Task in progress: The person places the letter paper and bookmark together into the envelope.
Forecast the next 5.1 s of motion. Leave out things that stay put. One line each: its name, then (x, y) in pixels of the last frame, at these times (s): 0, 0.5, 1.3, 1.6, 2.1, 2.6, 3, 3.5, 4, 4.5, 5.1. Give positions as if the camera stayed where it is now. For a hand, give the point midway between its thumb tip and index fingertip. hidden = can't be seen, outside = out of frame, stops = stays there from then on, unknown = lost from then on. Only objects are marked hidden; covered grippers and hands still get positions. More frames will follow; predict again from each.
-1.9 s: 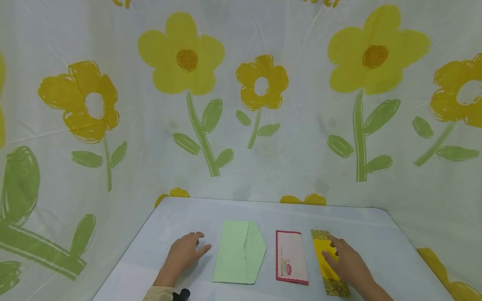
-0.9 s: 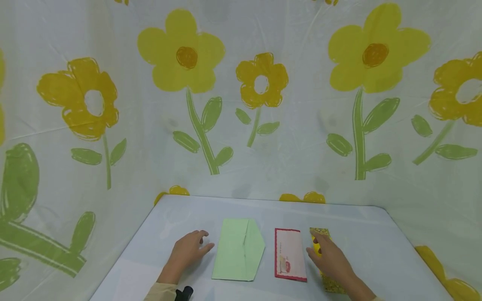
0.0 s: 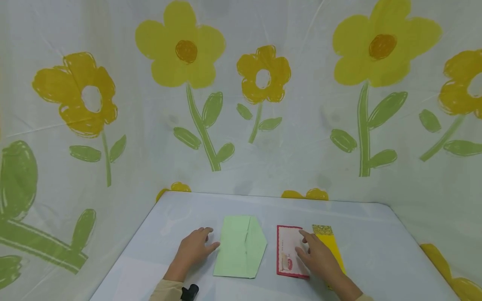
left hand: (214, 240) (216, 238) (222, 238) (224, 237) (230, 239) (234, 241) (237, 243) stops
right hand: (298, 244) (292, 246) (284, 246) (280, 246) (275, 246) (270, 247) (267, 246) (264, 245) (262, 244) (258, 243) (257, 245)

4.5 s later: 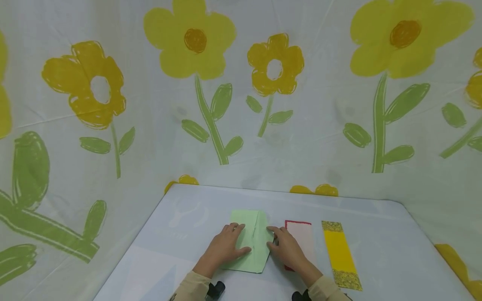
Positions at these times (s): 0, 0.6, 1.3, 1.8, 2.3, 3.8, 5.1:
left hand: (246, 238) (248, 238) (256, 238) (258, 240) (258, 239) (256, 245) (256, 246)

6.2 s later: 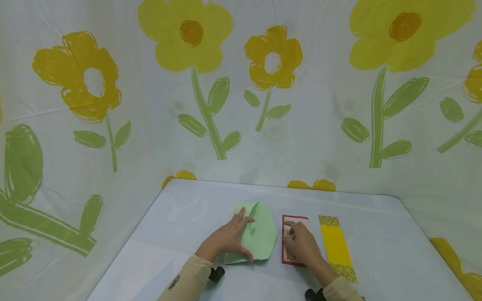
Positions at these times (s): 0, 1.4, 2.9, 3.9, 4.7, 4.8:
right hand: (282, 232) (298, 230) (300, 236) (300, 235) (303, 231) (303, 230)

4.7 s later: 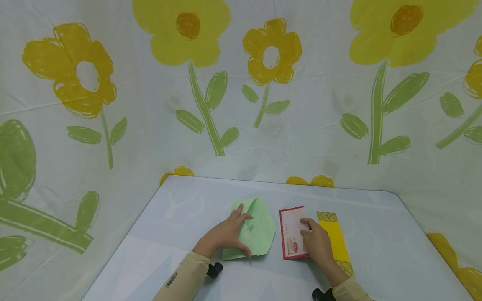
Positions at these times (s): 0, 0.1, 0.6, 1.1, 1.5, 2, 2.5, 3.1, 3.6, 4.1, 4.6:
red-bordered letter paper: (294, 233) (294, 232) (294, 231) (295, 230) (295, 228) (294, 228) (293, 227) (291, 226) (289, 225) stops
right hand: (301, 227) (301, 227) (302, 225) (302, 224) (302, 223) (302, 222) (301, 221) (299, 220) (296, 219) stops

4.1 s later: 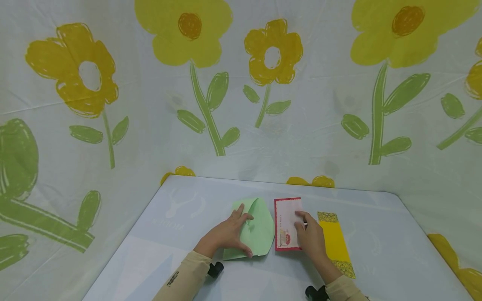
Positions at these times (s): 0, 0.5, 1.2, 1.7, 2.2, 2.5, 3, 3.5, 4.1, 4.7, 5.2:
red-bordered letter paper: (288, 224) (287, 223) (284, 224) (282, 224) (279, 225) (277, 226) (274, 227) (271, 228) (268, 227) stops
right hand: (295, 219) (294, 217) (289, 218) (287, 219) (284, 219) (283, 220) (280, 222) (276, 222) (273, 222) (274, 223) (271, 223)

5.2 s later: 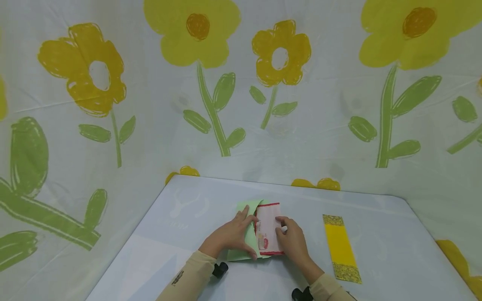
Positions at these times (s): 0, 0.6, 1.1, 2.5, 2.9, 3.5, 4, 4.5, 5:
red-bordered letter paper: (269, 229) (268, 229) (265, 229) (261, 230) stops
right hand: (275, 225) (276, 225) (272, 225) (264, 223) (261, 223) (259, 223) (263, 223) (268, 224) (276, 222)

